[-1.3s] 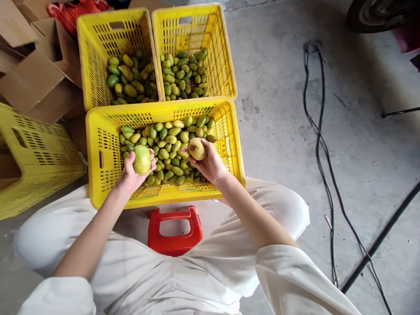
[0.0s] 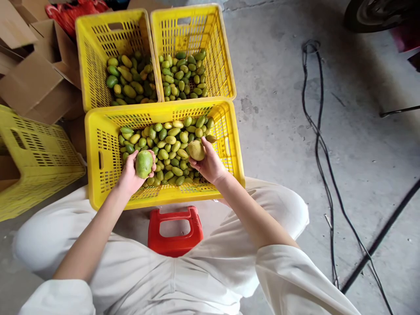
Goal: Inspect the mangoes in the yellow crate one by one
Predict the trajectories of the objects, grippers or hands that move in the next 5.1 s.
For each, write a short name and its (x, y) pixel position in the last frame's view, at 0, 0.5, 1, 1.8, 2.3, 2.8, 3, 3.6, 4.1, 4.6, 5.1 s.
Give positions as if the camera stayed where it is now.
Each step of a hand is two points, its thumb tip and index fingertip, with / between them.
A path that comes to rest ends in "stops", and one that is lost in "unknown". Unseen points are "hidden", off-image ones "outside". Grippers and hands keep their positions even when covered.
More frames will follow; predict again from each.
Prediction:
large green-yellow mango: (144, 164) (150, 161) (135, 163) (138, 165) (139, 164) (149, 161) (141, 164) (148, 164) (145, 168) (145, 170) (146, 165)
small yellow mango: (196, 151) (194, 151) (195, 154) (194, 164) (196, 156) (194, 157) (197, 154) (200, 148) (196, 148) (201, 154) (202, 151)
left hand: (141, 145)/(148, 153) (147, 155)/(151, 151) (133, 146)/(141, 152) (134, 148)/(141, 150) (143, 159)/(144, 154) (143, 149)/(148, 151) (147, 150)/(143, 155) (145, 153)/(147, 153) (152, 166)/(148, 159) (153, 166)/(151, 159) (144, 157)/(149, 149)
right hand: (195, 132)/(194, 146) (191, 136)/(190, 145) (192, 145)/(196, 145) (186, 147)/(186, 153) (188, 145)/(189, 145) (186, 140)/(186, 149) (189, 139)/(192, 144) (193, 136)/(196, 140) (197, 134)/(191, 140) (194, 137)/(197, 144) (194, 140)/(200, 141)

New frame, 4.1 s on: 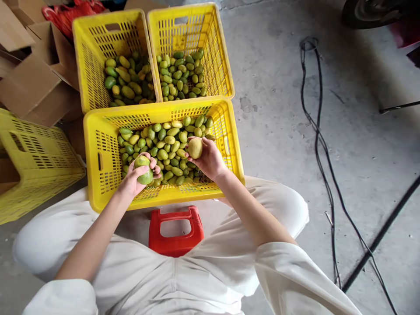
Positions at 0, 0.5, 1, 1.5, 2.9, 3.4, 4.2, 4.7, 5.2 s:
large green-yellow mango: (144, 169) (144, 170) (144, 165) (138, 168) (140, 170) (146, 165) (138, 171) (150, 162) (139, 169)
small yellow mango: (195, 148) (199, 154) (200, 151) (202, 154) (195, 154) (195, 155) (199, 155) (199, 154) (202, 156)
left hand: (150, 167)/(146, 159) (152, 167)/(150, 160) (142, 158)/(148, 150) (145, 158)/(139, 156) (147, 161)/(141, 159) (148, 157)/(146, 155) (144, 154)/(138, 159) (147, 153)/(146, 153) (146, 156)/(144, 157)
right hand: (196, 134)/(189, 140) (192, 137)/(195, 144) (192, 140)/(199, 141) (197, 135)/(197, 143) (184, 145)/(188, 147) (190, 139)/(190, 146) (188, 141)/(193, 145) (196, 132)/(196, 144) (192, 137)/(196, 145)

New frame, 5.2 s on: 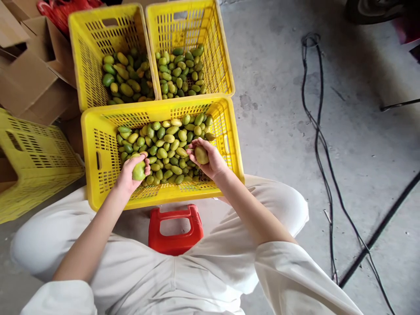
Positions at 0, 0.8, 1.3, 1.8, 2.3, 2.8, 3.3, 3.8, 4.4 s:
large green-yellow mango: (138, 168) (145, 160) (130, 164) (143, 162) (135, 162) (128, 164) (140, 157) (141, 161) (137, 167)
small yellow mango: (201, 155) (200, 152) (197, 152) (199, 153) (200, 150) (200, 153) (195, 144) (197, 151) (201, 151)
left hand: (146, 155)/(143, 156) (138, 150)/(139, 145) (130, 144)/(133, 154) (133, 145)/(141, 151) (137, 145)/(135, 151) (123, 142)/(133, 156) (136, 146)/(135, 150) (137, 145)/(140, 152) (143, 152)/(141, 156)

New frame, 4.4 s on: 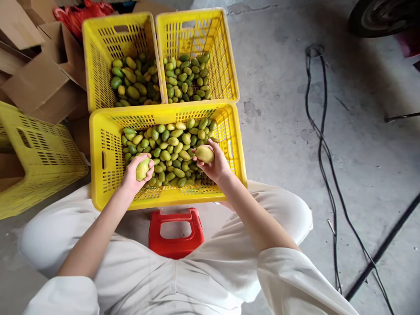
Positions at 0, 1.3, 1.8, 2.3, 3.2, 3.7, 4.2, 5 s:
large green-yellow mango: (142, 168) (142, 170) (134, 161) hidden hidden hidden hidden hidden
large green mango: hidden hidden hidden hidden hidden (152, 178) (152, 187) (155, 175)
left hand: (149, 153)/(146, 157) (141, 156)/(144, 160) (133, 151)/(132, 149) (117, 72)/(126, 75) unknown
right hand: (202, 138)/(201, 146) (186, 172)/(186, 174) (190, 183)/(188, 185) (188, 185)/(185, 189) (186, 185)/(185, 189) (189, 183)/(186, 183) (183, 178)/(186, 175) (207, 156)/(196, 155)

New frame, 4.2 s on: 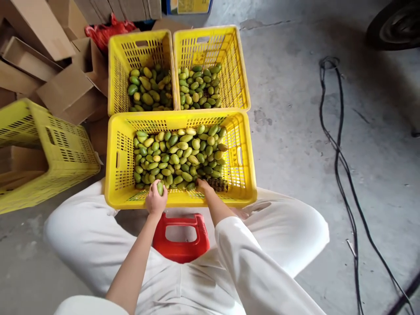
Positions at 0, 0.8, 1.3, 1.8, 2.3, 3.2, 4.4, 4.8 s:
large green mango: (160, 188) (167, 176) (158, 173) (160, 157) (151, 160) (160, 158) (155, 155) (155, 156)
small pale yellow-green mango: hidden (210, 167) (222, 171) (224, 159) (221, 150) (217, 153) (220, 149) (210, 147)
left hand: (163, 186)/(160, 180) (165, 175)/(159, 170) (155, 158)/(164, 161) (155, 156)/(155, 151) (148, 144)/(160, 149) (156, 143)/(168, 145) (156, 149)/(160, 143) (165, 149)/(162, 147)
right hand: (190, 182)/(193, 179) (218, 161)/(206, 159) (220, 161)/(215, 162) (221, 145)/(220, 157) (218, 148)/(218, 143) (215, 136)/(209, 144) (221, 132)/(215, 138) (214, 139)/(209, 134)

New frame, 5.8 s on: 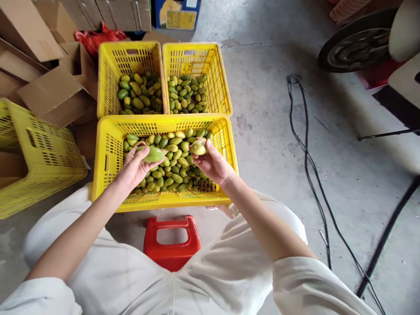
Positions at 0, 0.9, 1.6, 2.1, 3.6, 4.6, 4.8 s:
large green mango: (152, 155) (151, 150) (146, 152) (150, 154) (142, 155) stops
small pale yellow-green mango: (199, 147) (199, 149) (202, 149) (199, 149) (205, 154) (196, 151) (207, 152)
left hand: (150, 144)/(145, 147) (149, 142)/(150, 136) (156, 147)/(155, 150) (150, 142)/(152, 145) (151, 136)/(146, 145) stops
right hand: (202, 136)/(197, 140) (200, 138)/(196, 137) (202, 138)/(196, 138) (201, 138)/(199, 143) (203, 144)/(201, 142) (196, 142)/(196, 147) (202, 134)/(201, 149)

